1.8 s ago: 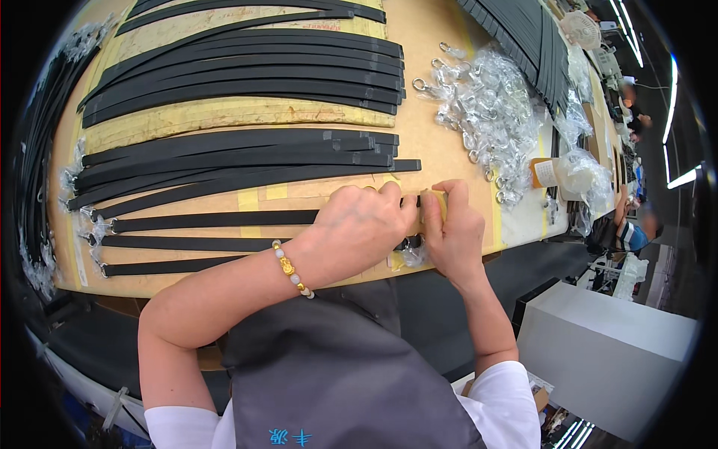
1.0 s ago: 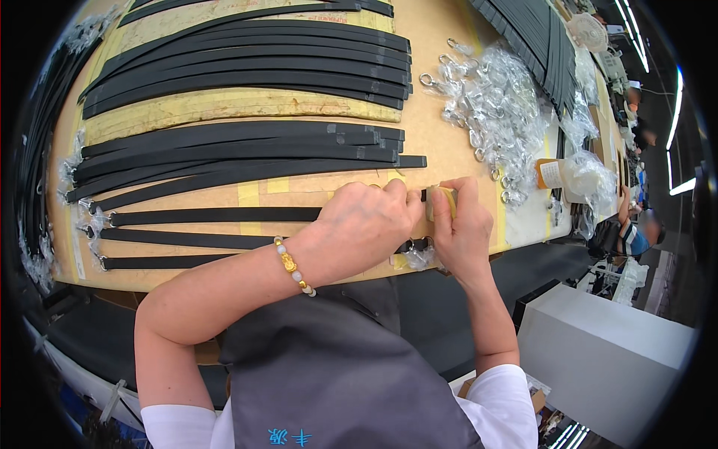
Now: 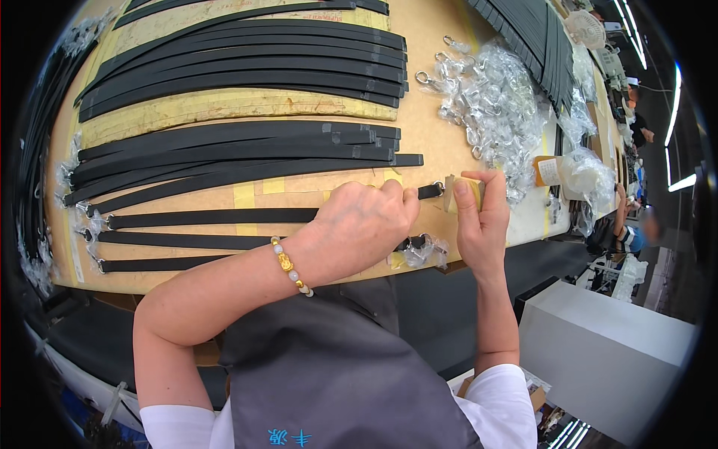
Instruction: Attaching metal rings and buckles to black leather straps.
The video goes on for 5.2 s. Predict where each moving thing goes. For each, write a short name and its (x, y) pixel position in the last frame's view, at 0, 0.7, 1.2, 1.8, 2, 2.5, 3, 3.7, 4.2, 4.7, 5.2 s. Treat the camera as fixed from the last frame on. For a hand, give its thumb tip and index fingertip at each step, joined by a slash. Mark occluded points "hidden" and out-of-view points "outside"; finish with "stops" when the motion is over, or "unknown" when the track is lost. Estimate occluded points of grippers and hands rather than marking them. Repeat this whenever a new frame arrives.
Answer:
small yellow block: (461, 194) (452, 186) (446, 182) (450, 197) (430, 177) (440, 167) (529, 217) (536, 218) stops
bunch of black straps with clasps: (241, 240) (241, 240) (241, 240) (241, 240) (241, 240) (241, 240) (237, 240) (211, 256) (240, 241) (66, 140) (46, 141)
left hand: (383, 217)/(409, 188) (376, 216)/(405, 187) (378, 216)/(405, 188) (379, 214)/(402, 189) (378, 212)/(402, 189) (380, 206)/(401, 190) (357, 222)/(366, 203) (262, 272)/(253, 233) (157, 244)/(152, 227) (45, 275)/(37, 270) (41, 229)/(35, 235)
right hand: (459, 182)/(467, 177) (446, 174)/(455, 172) (438, 171)/(449, 167) (441, 185)/(452, 180) (417, 169)/(431, 165) (434, 155)/(445, 152) (539, 211)/(542, 209) (407, 256)/(414, 240) (519, 229)/(523, 207) outside (251, 113)/(243, 81)

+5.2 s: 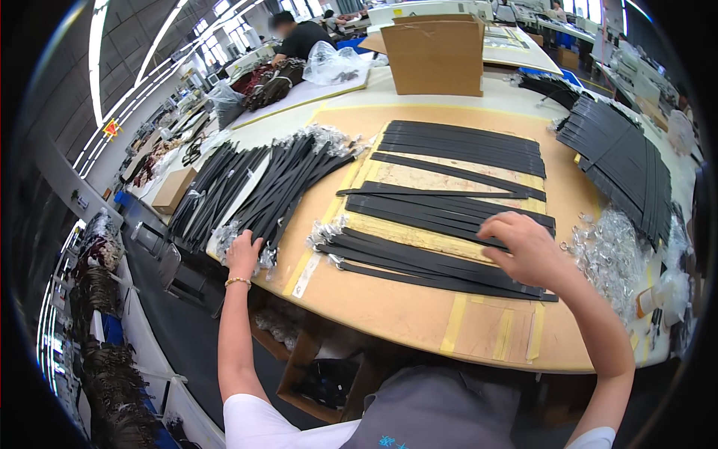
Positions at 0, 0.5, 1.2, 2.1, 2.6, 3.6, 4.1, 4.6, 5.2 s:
black leather strap: hidden hidden (440, 270) (435, 277) (428, 285) (434, 301) (439, 304) (443, 309) (436, 317)
metal swivel clasp: hidden (594, 290) (583, 300) (548, 291) (553, 290) (539, 310) (523, 325) (513, 346) (514, 349)
left hand: (260, 239)/(250, 237) (439, 254)/(438, 251) (512, 280)/(512, 271) (513, 294)/(516, 282) (512, 286)/(510, 281) (512, 314)/(517, 299) (505, 328)/(512, 314) (507, 347)/(512, 338) (506, 353)/(512, 338)
right hand: (490, 250)/(488, 236) (596, 290)/(595, 288) (582, 309)/(586, 301) (553, 286)/(549, 285) (557, 284)/(553, 285) (550, 308)/(550, 297) (538, 321)/(539, 309) (530, 343)/(525, 334) (514, 349)/(513, 349)

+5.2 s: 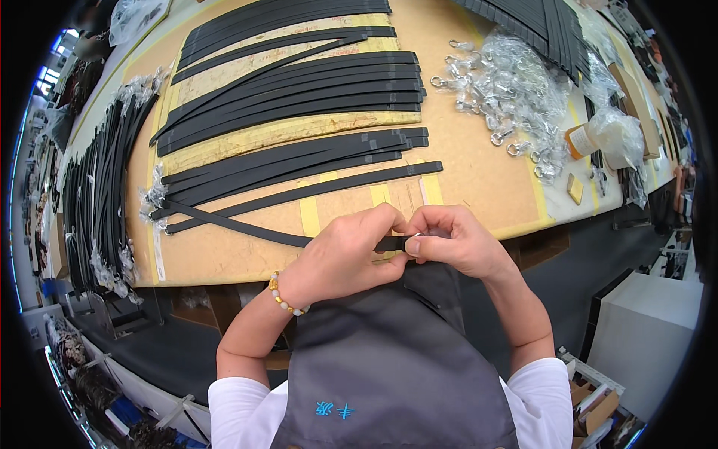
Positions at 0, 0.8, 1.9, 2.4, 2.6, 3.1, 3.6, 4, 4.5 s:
black leather strap: (286, 239) (287, 239) (286, 239) (286, 238) (288, 241) (290, 235) (301, 220) (294, 209) (294, 209)
metal swivel clasp: (413, 239) (414, 238) (416, 246) (418, 249) (426, 252) (434, 243) (442, 233) (449, 224) (449, 224)
metal swivel clasp: hidden hidden hidden hidden hidden hidden hidden (509, 155) (455, 174)
left hand: (400, 254)/(397, 232) (394, 252)/(394, 236) (395, 264)/(399, 249) (392, 267)/(401, 251) (387, 260)/(409, 235) (374, 245)/(394, 222) (400, 227)/(410, 218) (410, 175)/(402, 162) (406, 186)/(403, 173)
right hand: (408, 246)/(408, 245) (406, 245)/(411, 246) (408, 251)/(412, 257) (408, 260)/(407, 260) (406, 260)/(396, 258) (416, 242)/(413, 259) (426, 219)/(434, 210) (517, 161)/(515, 147) (462, 180)/(457, 165)

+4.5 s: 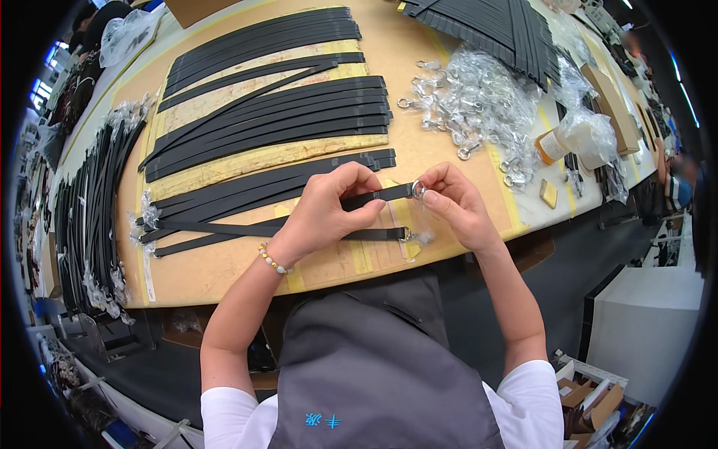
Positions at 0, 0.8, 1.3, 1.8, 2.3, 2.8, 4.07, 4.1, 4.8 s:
black leather strap: hidden hidden hidden hidden (259, 198) (259, 198) (258, 195) (257, 195) (248, 209)
metal swivel clasp: (421, 191) (402, 220) (399, 218) (400, 218) (406, 218) hidden (416, 206) stops
metal swivel clasp: hidden hidden hidden hidden hidden hidden (454, 164) (451, 164) (391, 156)
left hand: (375, 206)/(371, 194) (382, 225)/(383, 213) (379, 231)/(376, 210) (374, 232)/(372, 213) (374, 230)/(371, 215) (361, 228)/(373, 200) (333, 172)/(324, 168) (332, 172)/(323, 168) (345, 178)/(341, 161)
right hand: (427, 196)/(422, 182) (406, 215)/(399, 204) (387, 223)/(388, 224) (386, 220)/(388, 222) (381, 221)/(385, 224) (386, 214)/(391, 223) (466, 169)/(465, 157) (461, 171)/(461, 160) (395, 167)/(395, 156)

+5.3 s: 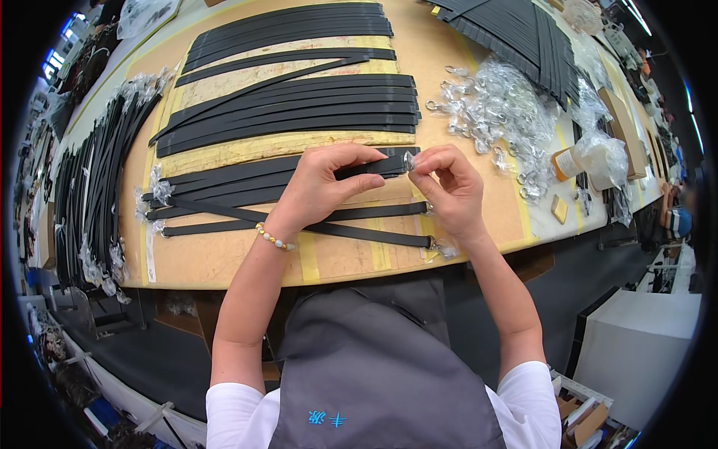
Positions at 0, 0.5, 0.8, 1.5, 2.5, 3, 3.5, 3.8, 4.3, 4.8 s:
black leather strap: (273, 195) (278, 202) (280, 199) (283, 195) (285, 209) (285, 209) (283, 208) (282, 207) (286, 213) (287, 212)
metal swivel clasp: (411, 163) (400, 181) (400, 191) (403, 202) (410, 198) (412, 199) (414, 203) (418, 206) (440, 229) (449, 219)
left hand: (381, 183)/(381, 160) (386, 195)/(384, 173) (386, 197)/(383, 179) (388, 207)/(391, 195) (386, 213)/(384, 195) (387, 212)/(385, 195) (380, 217)/(393, 188) (380, 209)/(390, 185) (371, 173)/(367, 157) (369, 175)/(363, 163)
right hand: (413, 176)/(418, 168) (408, 186)/(414, 169) (409, 186)/(406, 171) (401, 203)/(396, 196) (396, 202)/(402, 207) (394, 203)/(398, 205) (398, 204)/(399, 212) (393, 214)/(402, 223) (414, 226)/(431, 233) (494, 164)/(504, 160)

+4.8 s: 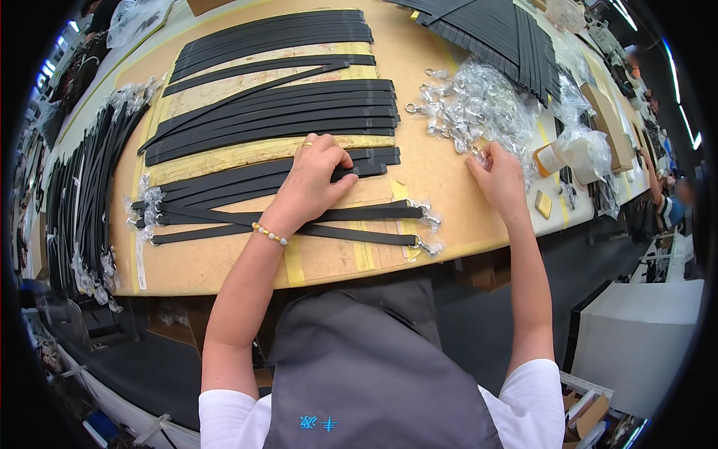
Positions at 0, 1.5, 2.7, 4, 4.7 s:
black leather strap: (264, 191) (265, 197) (265, 201) (265, 206) (266, 212)
metal swivel clasp: (480, 156) (375, 180) (387, 192) (393, 197) (417, 227)
left hand: (350, 178)/(344, 166) (367, 189)/(361, 174) (371, 211)/(364, 191) (370, 209)/(367, 190) (347, 181)/(341, 172)
right hand: (475, 162)/(485, 157) (392, 191)/(409, 173) (377, 197)/(382, 201) (373, 201)/(376, 206) (388, 224)/(410, 223)

